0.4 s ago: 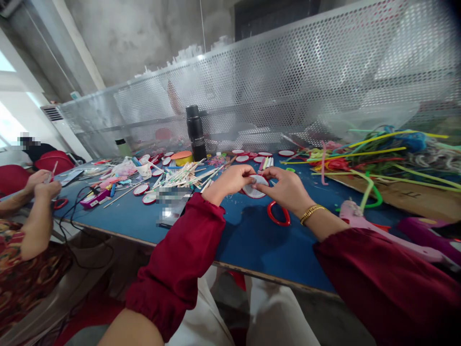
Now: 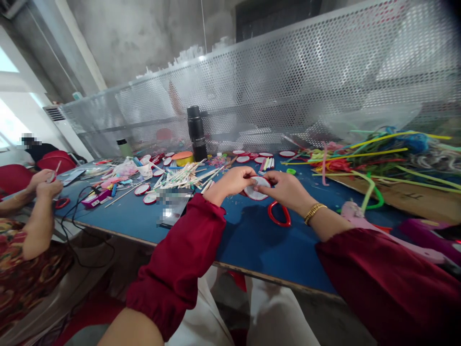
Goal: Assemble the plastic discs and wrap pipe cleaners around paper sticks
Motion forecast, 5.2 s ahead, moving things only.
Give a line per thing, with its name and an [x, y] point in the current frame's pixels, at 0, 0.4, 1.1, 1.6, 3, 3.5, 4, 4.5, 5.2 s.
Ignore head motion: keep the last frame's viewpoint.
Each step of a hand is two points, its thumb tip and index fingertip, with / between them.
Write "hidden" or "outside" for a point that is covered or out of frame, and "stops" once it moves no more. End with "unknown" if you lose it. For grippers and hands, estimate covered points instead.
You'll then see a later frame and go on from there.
red and white plastic disc: [256, 188] [257, 174] [262, 173] [264, 173] [266, 171] [261, 175] [260, 179] [260, 180] [273, 167]
left hand: [257, 182]/[256, 182] [254, 170]/[254, 169] [265, 184]/[271, 159] [263, 185]/[271, 161] [263, 184]/[270, 163] [257, 166]/[261, 162] [254, 156]/[256, 166] [252, 155]/[254, 169] [273, 177]/[272, 161]
right hand: [254, 186]/[261, 186] [262, 171]/[265, 176] [263, 174]/[269, 174] [266, 173]/[271, 170] [269, 173]/[274, 173] [266, 175]/[271, 174] [264, 172]/[267, 173] [263, 172]/[264, 171] unknown

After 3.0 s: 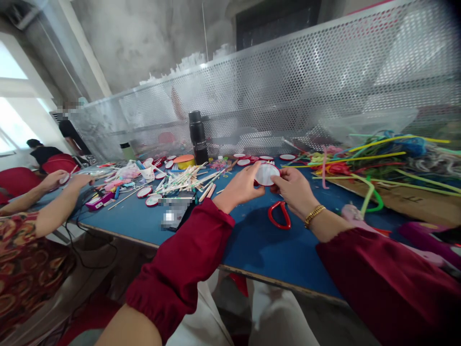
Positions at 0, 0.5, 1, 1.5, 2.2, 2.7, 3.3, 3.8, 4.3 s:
red and white plastic disc: [267, 174] [261, 178] [260, 182] [260, 183] [273, 170] [274, 172] [275, 171] [269, 178] [262, 175]
left hand: [263, 187]/[270, 167] [258, 169]/[261, 166] [254, 160]/[256, 170] [252, 159]/[254, 172] [273, 180]/[272, 165] [271, 183]/[273, 168] [277, 187]/[272, 162] [274, 183]/[274, 173] [260, 168]/[255, 178]
right hand: [269, 176]/[274, 176] [266, 179]/[271, 177] [264, 175]/[267, 176] [263, 175]/[264, 174] unknown

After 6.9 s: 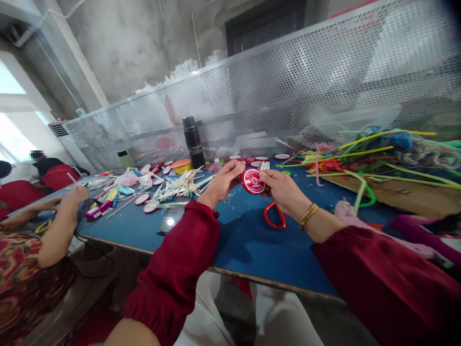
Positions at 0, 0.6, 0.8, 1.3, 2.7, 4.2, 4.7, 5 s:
red and white plastic disc: [254, 182] [251, 173] [248, 176] [256, 178] [248, 191] [252, 187] stops
left hand: [245, 167]/[239, 173] [238, 163]/[247, 175] [242, 169]/[247, 172] [255, 182]/[256, 173] [241, 162]/[245, 176] [252, 172]/[252, 174] [250, 176]/[246, 178] [249, 177]/[246, 178]
right hand: [254, 172]/[258, 181] [258, 171]/[256, 171] [260, 178]/[253, 179] [260, 175]/[259, 174] [247, 183]/[252, 184] [254, 180]/[257, 182] [256, 178]/[255, 178] [256, 178]/[256, 178]

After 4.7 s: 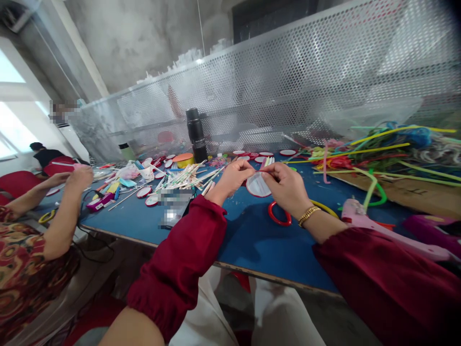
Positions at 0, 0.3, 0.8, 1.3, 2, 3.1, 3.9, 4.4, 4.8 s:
red and white plastic disc: [259, 184] [259, 184] [267, 177] [270, 174] [271, 176] [263, 183] [256, 181] [253, 203] [252, 201]
flat pink stick: [260, 171] [260, 172] [267, 164] [271, 162] [273, 163] [263, 168] [255, 174] [251, 178] [251, 178]
left hand: [255, 171]/[252, 173] [255, 172]/[251, 173] [272, 179]/[269, 165] [273, 189]/[277, 165] [274, 188]/[274, 164] [261, 170]/[260, 173] [250, 170]/[256, 173] [238, 175]/[240, 180] [228, 172]/[233, 176]
right hand: [262, 173]/[261, 174] [262, 173]/[261, 174] [274, 168]/[274, 168] [279, 166]/[273, 162] [277, 167]/[270, 164] [267, 172]/[265, 172] [262, 179]/[261, 177] [255, 192]/[254, 195] [255, 190]/[254, 194]

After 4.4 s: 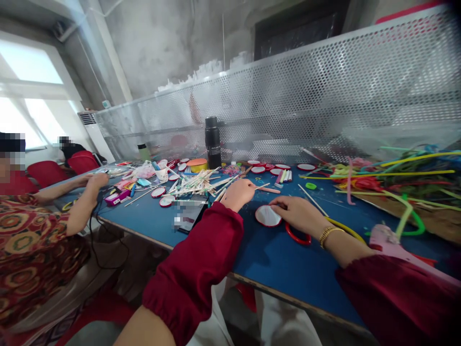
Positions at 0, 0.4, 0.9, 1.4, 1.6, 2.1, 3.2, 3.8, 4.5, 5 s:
left hand: [253, 185]/[255, 191] [244, 181]/[248, 185] [254, 194]/[255, 199] [250, 190]/[253, 193] [250, 191]/[253, 194] [226, 161]/[227, 162] unknown

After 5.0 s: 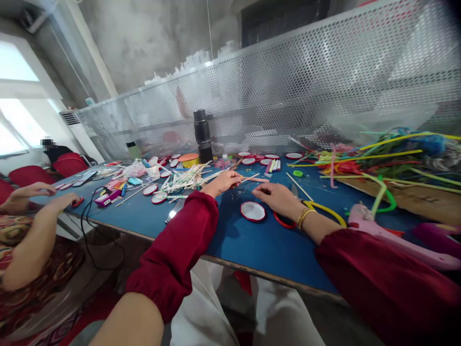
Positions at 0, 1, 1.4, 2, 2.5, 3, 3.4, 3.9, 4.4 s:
red and white plastic disc: [253, 211] [253, 211] [253, 211] [253, 211] [253, 211] [255, 212] [257, 204] [253, 185] [255, 184]
left hand: [241, 179]/[241, 181] [259, 182]/[254, 185] [251, 183]/[254, 181] [256, 182]/[255, 183] [258, 189]/[255, 191] [252, 206]/[246, 206] [252, 195]/[248, 196] [254, 172]/[256, 173] [256, 176]/[258, 171]
right hand: [254, 191]/[254, 196] [260, 178]/[261, 183] [263, 179]/[263, 183] [257, 183]/[259, 186] [259, 189]/[253, 186] [260, 182]/[260, 182] [258, 186]/[259, 187] [258, 183]/[261, 182] [257, 185]/[259, 175]

